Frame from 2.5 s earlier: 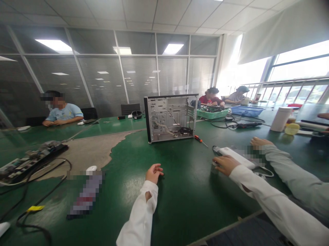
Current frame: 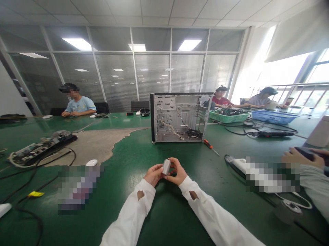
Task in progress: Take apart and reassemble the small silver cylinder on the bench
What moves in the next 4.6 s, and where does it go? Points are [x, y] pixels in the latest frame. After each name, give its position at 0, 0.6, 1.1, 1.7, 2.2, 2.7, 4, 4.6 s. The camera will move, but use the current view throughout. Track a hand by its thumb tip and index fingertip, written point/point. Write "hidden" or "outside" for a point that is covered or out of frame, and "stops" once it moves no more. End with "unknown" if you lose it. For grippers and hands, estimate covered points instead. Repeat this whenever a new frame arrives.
left hand: [164, 169]/[165, 165] [166, 170]/[166, 166] [167, 170]/[163, 166] [164, 168]/[165, 166] [162, 168]/[166, 166] [162, 168]/[169, 167] [163, 167]/[167, 167] [170, 175]/[169, 168]
right hand: [166, 178]/[169, 160] [166, 179]/[169, 163] [165, 182]/[167, 163] [166, 184]/[166, 164] [165, 185]/[166, 162] [164, 185]/[166, 163] [165, 185]/[166, 164] [168, 181]/[165, 166]

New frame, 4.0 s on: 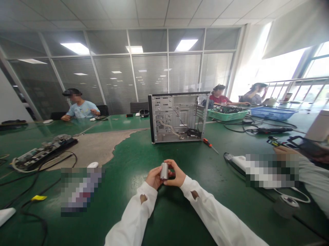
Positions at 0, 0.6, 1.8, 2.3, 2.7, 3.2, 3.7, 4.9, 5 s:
left hand: [163, 167]/[167, 167] [169, 174]/[168, 168] [168, 177]/[167, 167] [170, 181]/[167, 170] [169, 181]/[168, 171] [169, 181]/[168, 171] [161, 176]/[161, 164] [158, 176]/[160, 166] [158, 176]/[160, 166]
right hand: [165, 185]/[165, 164] [168, 181]/[164, 166] [172, 174]/[169, 164] [172, 172]/[167, 166] [169, 172]/[167, 170] [171, 167]/[170, 166] [177, 172]/[175, 170] [177, 172]/[170, 164] [173, 174]/[167, 163]

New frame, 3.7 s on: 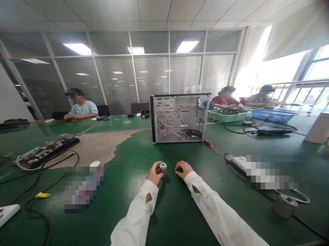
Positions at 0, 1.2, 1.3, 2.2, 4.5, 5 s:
small silver cylinder: [163, 169] [163, 170] [163, 169] [215, 172] hidden [279, 208]
wide silver metal cylinder: [285, 206] [285, 206] [285, 206] [285, 206] hidden [262, 193]
right hand: [178, 172]/[176, 170] [178, 171]/[171, 163] [175, 173]/[169, 162] [213, 173]/[213, 165] unknown

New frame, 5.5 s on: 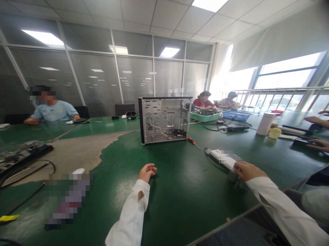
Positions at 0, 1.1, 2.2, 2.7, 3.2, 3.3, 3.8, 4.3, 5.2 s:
small silver cylinder: [243, 184] [235, 183] [156, 167] [157, 168] stops
left hand: [153, 172]/[154, 166] [153, 172]/[154, 166] [155, 174]/[156, 164] [159, 171]/[156, 167] [160, 170]/[157, 166] [160, 170]/[156, 165] [160, 169]/[155, 165] [157, 166]/[157, 164] [155, 163]/[162, 166]

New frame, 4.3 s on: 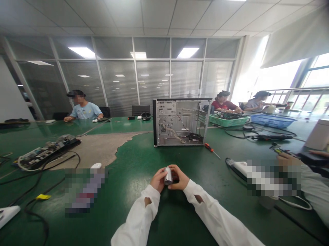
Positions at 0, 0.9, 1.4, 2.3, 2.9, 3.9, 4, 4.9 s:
small silver cylinder: [168, 176] [168, 175] [171, 171] [175, 166] [171, 173] [165, 169] [166, 169] [164, 174]
left hand: [167, 171]/[168, 169] [166, 167]/[173, 172] [167, 168]/[172, 171] [169, 169]/[172, 171] [170, 171]/[170, 170] [168, 171]/[165, 165] [168, 171]/[166, 165] [168, 180]/[167, 171]
right hand: [169, 190]/[168, 169] [170, 178]/[169, 173] [174, 168]/[170, 172] [179, 163]/[172, 170] [170, 182]/[174, 165] [172, 180]/[173, 161] [173, 179]/[172, 161] [173, 175]/[169, 170]

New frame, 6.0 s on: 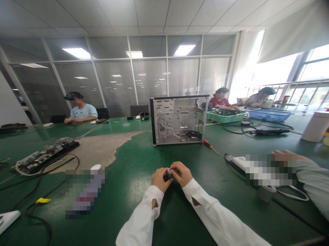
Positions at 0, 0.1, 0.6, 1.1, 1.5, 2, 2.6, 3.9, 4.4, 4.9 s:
small silver cylinder: [168, 175] [168, 175] [164, 171] [161, 170] stops
left hand: [171, 180]/[170, 170] [171, 180]/[170, 170] [167, 177]/[164, 169] [163, 175]/[160, 168] stops
right hand: [173, 171]/[170, 170] [173, 170]/[171, 169] [179, 168]/[178, 167] [180, 168]/[179, 166] [184, 162]/[183, 161] [185, 162]/[183, 162] [192, 159]/[185, 163] [194, 160]/[187, 164] [193, 160]/[185, 164] [192, 163]/[185, 162]

